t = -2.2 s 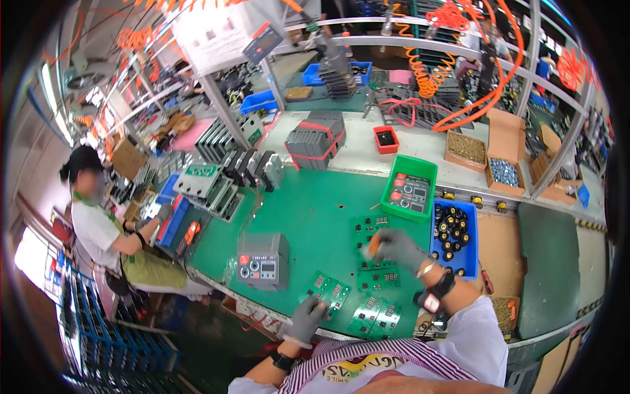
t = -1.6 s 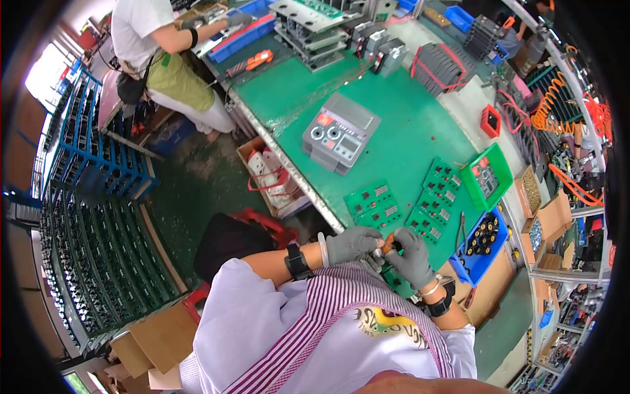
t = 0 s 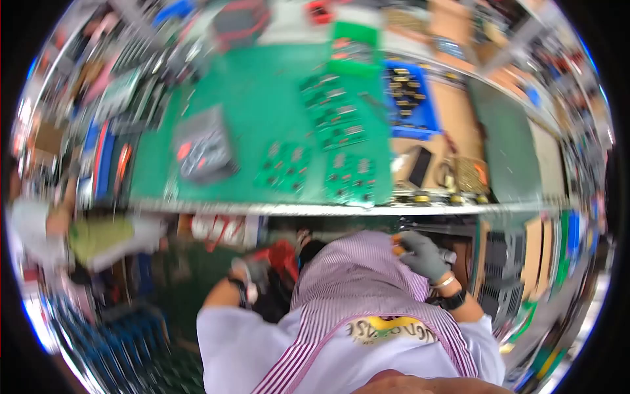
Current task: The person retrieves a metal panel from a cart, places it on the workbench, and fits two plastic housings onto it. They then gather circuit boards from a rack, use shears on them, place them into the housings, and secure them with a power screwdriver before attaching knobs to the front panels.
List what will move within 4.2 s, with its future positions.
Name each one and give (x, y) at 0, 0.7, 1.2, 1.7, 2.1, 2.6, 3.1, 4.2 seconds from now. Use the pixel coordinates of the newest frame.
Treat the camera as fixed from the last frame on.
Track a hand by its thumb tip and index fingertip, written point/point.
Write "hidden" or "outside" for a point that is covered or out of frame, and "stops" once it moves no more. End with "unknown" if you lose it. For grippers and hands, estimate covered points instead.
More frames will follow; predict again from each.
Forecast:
green circuit board: (340, 177) (340, 177) (340, 177) (340, 177) (340, 177) (340, 177) (340, 177) (351, 189)
left hand: (264, 270)/(258, 267) (331, 265)/(334, 266) (337, 245)/(339, 249) (294, 209)/(308, 198) (288, 226)/(309, 225) (294, 222)/(308, 223) (346, 225)/(343, 225) (354, 182)/(351, 166)
right hand: (398, 252)/(395, 239) (368, 298)/(358, 292) (342, 305)/(337, 301) (360, 283)/(359, 275) (409, 228)/(407, 229) (412, 219)/(411, 225) (409, 217)/(409, 215) (480, 179)/(490, 182)

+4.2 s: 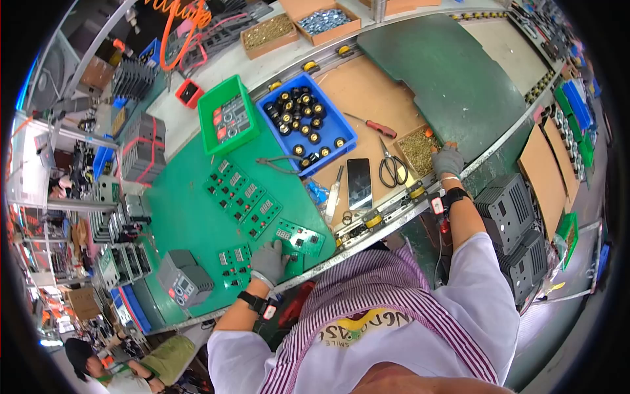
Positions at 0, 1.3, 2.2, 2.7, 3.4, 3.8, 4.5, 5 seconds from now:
green circuit board: (290, 262) (260, 265) (522, 233) (519, 226) (510, 222) stops
green circuit board: (300, 237) (310, 238) (536, 274) (524, 275) stops
large dark green pallet board: (453, 81) (419, 100) (419, 100) (419, 100) (419, 100) (420, 105) (445, 84) (445, 84)
left hand: (287, 258)/(277, 245) (245, 257)/(254, 256) (517, 241)/(524, 232) (515, 232)/(524, 229) (500, 238)/(514, 218) (421, 187)/(422, 164) (419, 173)/(418, 167) (388, 190)/(388, 185)
right hand: (434, 149)/(450, 141) (308, 243)/(314, 228) (538, 297)/(542, 294) (525, 298)/(528, 296) (520, 294)/(530, 289) (512, 287)/(524, 280) (513, 293)/(521, 286) (522, 277)/(527, 272)

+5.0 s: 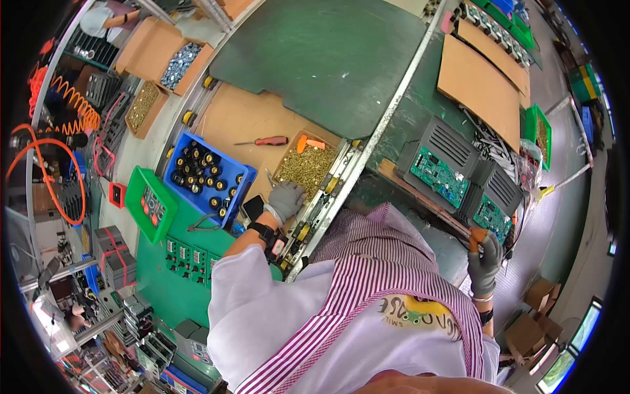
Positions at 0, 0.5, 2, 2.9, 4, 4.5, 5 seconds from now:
orange and black power screwdriver: (516, 225) (516, 225) (516, 225) (549, 243) (575, 305) (573, 279) (567, 260)
handful of small brass screws: hidden hidden (341, 121) (485, 219) (509, 249) hidden hidden
left hand: (300, 199)/(299, 194) (306, 179)/(305, 176) (350, 108)/(352, 109) (492, 206)/(490, 204) (513, 243)/(511, 248) (503, 242)/(510, 214) (497, 243)/(506, 213)
right hand: (474, 241)/(477, 235) (494, 259)/(506, 247) (507, 265)/(510, 260) (536, 247)/(543, 246) (564, 312)/(564, 294) (562, 258)/(565, 257) (550, 239)/(554, 236)

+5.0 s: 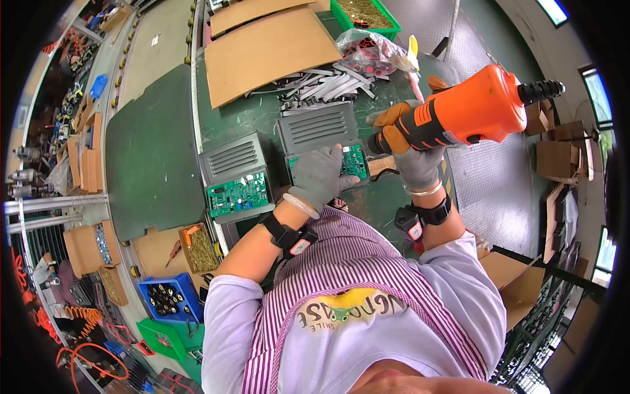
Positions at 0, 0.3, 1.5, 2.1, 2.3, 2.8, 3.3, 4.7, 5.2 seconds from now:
orange and black power screwdriver: (453, 115) (435, 98) (515, 195) (510, 202) (494, 194) (467, 177) (472, 165) (281, 101) (305, 153)
left hand: (355, 181)/(336, 145) (356, 183)/(334, 146) (331, 166)/(338, 171) (342, 173)/(344, 180) (325, 163)/(328, 166) (324, 162)/(325, 160) (325, 160)/(328, 161) (273, 198)/(276, 204) (271, 189)/(276, 190)
right hand: (378, 130)/(386, 118) (367, 126)/(371, 115) (444, 190)/(442, 161) (434, 197)/(432, 171) (418, 187)/(428, 166) (386, 175)/(397, 157) (387, 171)/(394, 161) (254, 157)/(258, 114) (261, 178)/(266, 162)

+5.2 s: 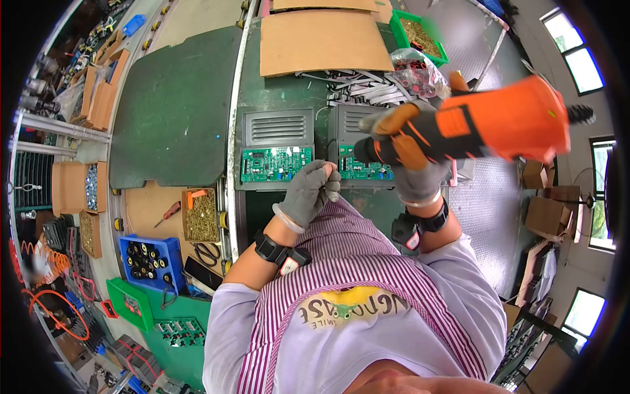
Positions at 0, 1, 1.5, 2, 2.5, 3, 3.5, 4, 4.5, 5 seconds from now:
orange and black power screwdriver: (471, 128) (440, 142) (455, 167) (470, 179) (464, 163) (437, 154) (409, 138) (441, 170) (421, 150) (375, 95)
handful of small brass screws: hidden (328, 208) (327, 199) hidden hidden hidden (322, 211) (316, 195) hidden hidden
left hand: (328, 164)/(331, 168) (328, 192)/(335, 197) (329, 186)/(338, 186) (332, 182)/(336, 187) (333, 188)/(339, 196) (331, 194)/(336, 199) (326, 196)/(329, 194) (314, 185)/(321, 185) (300, 182)/(308, 189) (262, 146)/(269, 147)
right hand: (379, 141)/(388, 129) (360, 164)/(368, 153) (379, 181)/(381, 157) (436, 198)/(409, 150) (402, 180)/(398, 163) (360, 168)/(364, 161) (334, 170)/(339, 162) (378, 193)/(366, 144) (356, 172)/(342, 147) (304, 128)/(310, 117)

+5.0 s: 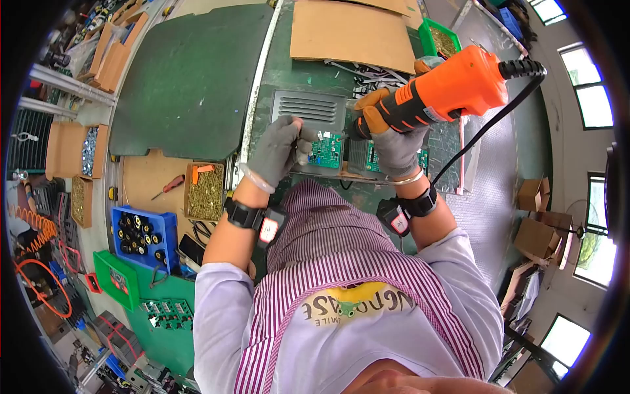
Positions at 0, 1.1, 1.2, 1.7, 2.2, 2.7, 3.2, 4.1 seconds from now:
orange and black power screwdriver: (436, 96) (467, 107) (475, 118) (478, 150) (461, 138) (443, 134) (418, 120) (383, 76)
left hand: (299, 125)/(306, 127) (316, 129)/(316, 136) (319, 131)/(319, 140) (316, 146)/(322, 163) (312, 163)/(318, 166) (283, 126)/(288, 134) (293, 135)/(295, 132) (268, 139)/(275, 146)
right hand: (362, 112)/(369, 103) (389, 108)/(388, 100) (412, 114)/(402, 104) (436, 173)/(412, 145) (403, 143)/(394, 134) (361, 151)/(364, 143) (338, 150)/(344, 139) (300, 109)/(305, 95)

